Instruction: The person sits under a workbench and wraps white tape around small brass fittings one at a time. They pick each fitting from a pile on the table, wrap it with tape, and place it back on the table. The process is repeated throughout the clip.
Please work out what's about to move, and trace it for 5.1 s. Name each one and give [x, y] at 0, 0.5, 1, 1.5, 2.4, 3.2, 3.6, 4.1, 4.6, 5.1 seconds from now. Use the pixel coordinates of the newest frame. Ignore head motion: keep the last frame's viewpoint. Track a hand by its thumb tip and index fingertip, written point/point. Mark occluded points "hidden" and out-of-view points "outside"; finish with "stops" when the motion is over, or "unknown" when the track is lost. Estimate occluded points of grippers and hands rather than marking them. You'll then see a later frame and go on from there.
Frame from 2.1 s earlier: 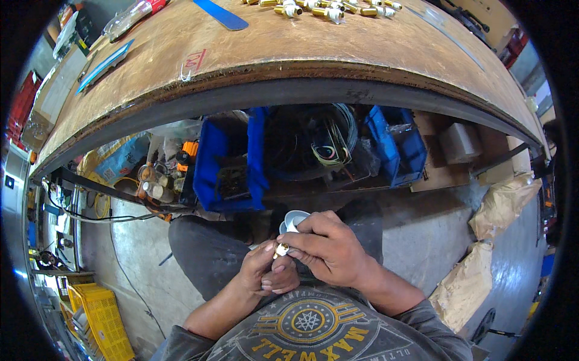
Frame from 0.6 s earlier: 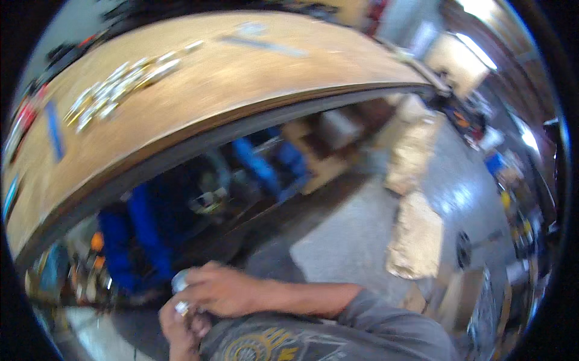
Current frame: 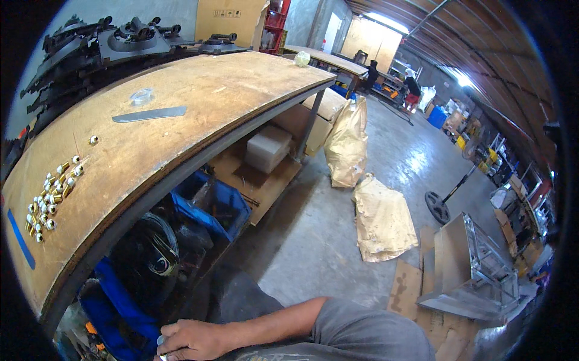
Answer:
brass fitting with white tape: [163, 357] [165, 356] [162, 349] [179, 350] [179, 352] [189, 349] [193, 347] outside outside outside
white thread tape spool: [161, 340] [161, 341] [162, 330] [171, 333] [169, 337] [180, 335] [185, 331] [204, 346] [205, 347] [211, 348]
left hand: [158, 360]/[173, 354] [155, 355]/outside [168, 351]/[164, 345] [173, 357]/[191, 355] [165, 351]/outside [198, 351]/[197, 353] [205, 350]/[196, 350] outside outside outside
right hand: [174, 360]/[165, 356] [173, 358]/[166, 355] [171, 351]/[163, 347] [186, 351]/[173, 345] [183, 352]/[169, 347] [192, 349]/[186, 345] [197, 347]/[193, 344] [219, 360]/[214, 357] outside/[214, 357] [227, 355]/[223, 351]

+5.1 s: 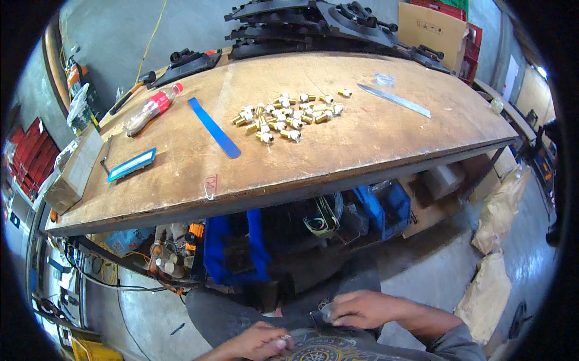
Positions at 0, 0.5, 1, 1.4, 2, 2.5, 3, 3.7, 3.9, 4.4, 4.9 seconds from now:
brass fitting with white tape: [287, 338] [290, 283] [294, 161] [298, 217] [293, 252] [294, 246] [287, 246] [304, 259] [309, 289] [312, 279] [315, 265]
white thread tape spool: [327, 313] [296, 308] [310, 309] [325, 281] [346, 226] [349, 223] [357, 227] [359, 262] [355, 268] [345, 280] [337, 285]
left hand: [283, 340]/[287, 343] [279, 184]/[264, 172] [302, 177]/[294, 141] [304, 238]/[298, 193] [295, 271]/[292, 241] [298, 261]/[291, 237] [292, 263]/[285, 236] [298, 268]/[302, 250] [295, 287]/[305, 266] [307, 289]/[289, 262] [311, 282]/[310, 270]
right hand: [335, 326]/[332, 321] [299, 318]/[297, 313] [310, 316]/[306, 312] [319, 290]/[316, 270] [317, 262]/[316, 224] [324, 271]/[330, 257] [338, 258]/[340, 242] [322, 276]/[318, 259] [323, 285]/[315, 271] [335, 272]/[322, 264] [324, 269]/[314, 266]

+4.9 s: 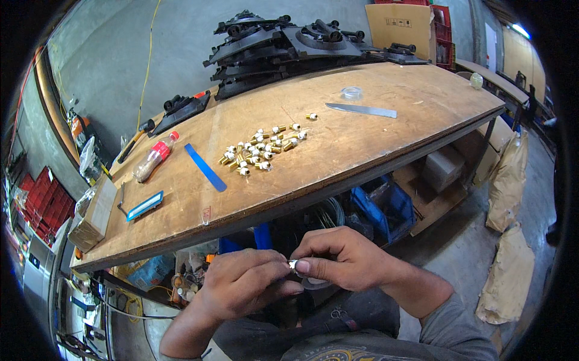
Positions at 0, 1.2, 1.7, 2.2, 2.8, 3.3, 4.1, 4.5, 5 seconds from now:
brass fitting with white tape: [293, 265] [292, 269] [292, 273] [287, 271] [280, 263] [291, 275] [305, 285] [293, 272] [295, 280]
white thread tape spool: [316, 282] [312, 244] [309, 249] [308, 256] [320, 270] [320, 275] [320, 299] [316, 276] [321, 278]
left hand: [292, 280]/[285, 269] [287, 270]/[279, 271] [289, 278]/[282, 273] [293, 284]/[281, 267] [279, 270]/[271, 265] [286, 273]/[281, 278] [305, 291]/[295, 283] [289, 272]/[282, 275] [289, 280]/[284, 279]
right hand: [299, 268]/[296, 268] [297, 280]/[296, 265] [299, 282]/[297, 268] [302, 283]/[304, 275] [305, 282]/[302, 267] [300, 286]/[297, 270] [301, 274]/[310, 283] [308, 267]/[304, 263] [302, 290]/[297, 273]

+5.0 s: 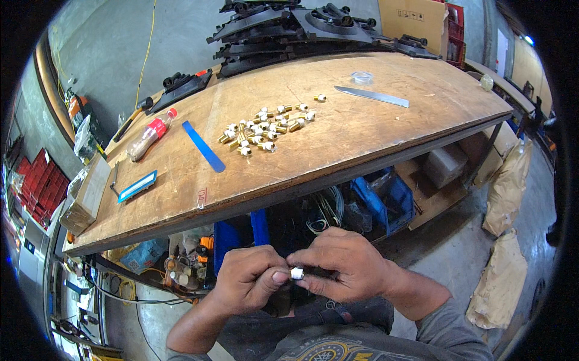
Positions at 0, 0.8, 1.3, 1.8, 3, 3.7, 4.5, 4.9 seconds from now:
brass fitting with white tape: [296, 273] [280, 269] [287, 254] [248, 247] hidden hidden hidden hidden
white thread tape spool: [324, 273] [304, 266] [319, 289] [351, 275] [315, 241] [324, 244] [335, 248] [310, 271]
left hand: [289, 274]/[284, 272] [282, 273]/[273, 258] [287, 265]/[279, 255] [244, 256]/[238, 249] [246, 262]/[246, 254] [277, 263]/[275, 260] [270, 265]/[269, 263] [279, 272]/[280, 267]
right hand: [303, 284]/[297, 266] [301, 294]/[300, 286] [315, 288]/[312, 280] [349, 247]/[348, 250] [307, 241]/[310, 233] [320, 238]/[319, 233] [328, 249]/[328, 232] [308, 242]/[300, 248]

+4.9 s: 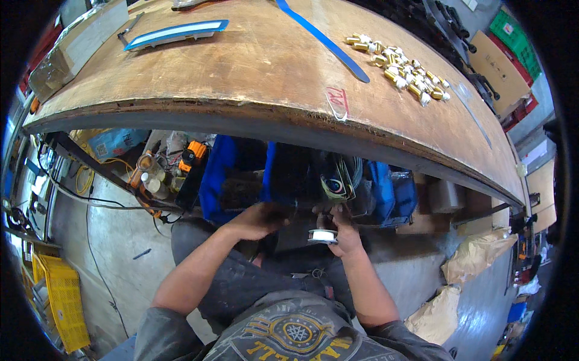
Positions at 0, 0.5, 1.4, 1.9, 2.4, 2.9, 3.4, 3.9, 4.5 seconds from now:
brass fitting with white tape: hidden [312, 267] hidden hidden hidden hidden [321, 269] [318, 264] [320, 290]
white thread tape spool: [323, 236] [341, 257] [356, 265] [341, 250] [336, 258] [347, 267] [348, 269] [344, 262] [343, 279]
left hand: [285, 222]/[285, 216] [320, 256]/[326, 245] [317, 263]/[316, 249] [324, 264]/[320, 251] [320, 261]/[316, 263] [320, 275]/[316, 273] [319, 267]/[319, 261] [322, 271]/[319, 260] [320, 301]/[320, 286]
right hand: [337, 206]/[320, 206] [372, 266]/[345, 224] [343, 278]/[354, 234] [333, 273]/[332, 232] [331, 274]/[328, 237] [335, 279]/[330, 273] [337, 283]/[332, 278] [332, 272]/[334, 266] [334, 300]/[327, 281]

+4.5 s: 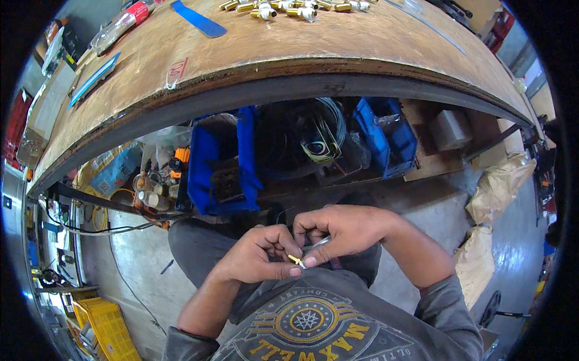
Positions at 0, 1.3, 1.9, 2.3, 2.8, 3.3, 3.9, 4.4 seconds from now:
brass fitting with white tape: [295, 260] [292, 241] [289, 233] [286, 229] [284, 226] [219, 208] [294, 244] [299, 251]
white thread tape spool: [318, 244] [329, 260] [325, 252] [322, 245] [333, 244] [340, 229] [339, 243] [338, 256]
left hand: [297, 272]/[294, 256] [279, 239]/[292, 236] [281, 231]/[288, 231] [279, 223]/[287, 228] [276, 223]/[284, 222] [223, 214]/[223, 199] [286, 244]/[298, 222] [291, 257]/[297, 243]
right hand: [310, 270]/[304, 249] [312, 254]/[308, 244] [311, 265]/[305, 256] [317, 270]/[323, 259] [315, 255]/[307, 237] [319, 235]/[309, 214] [314, 262]/[302, 245] [316, 265]/[309, 246]

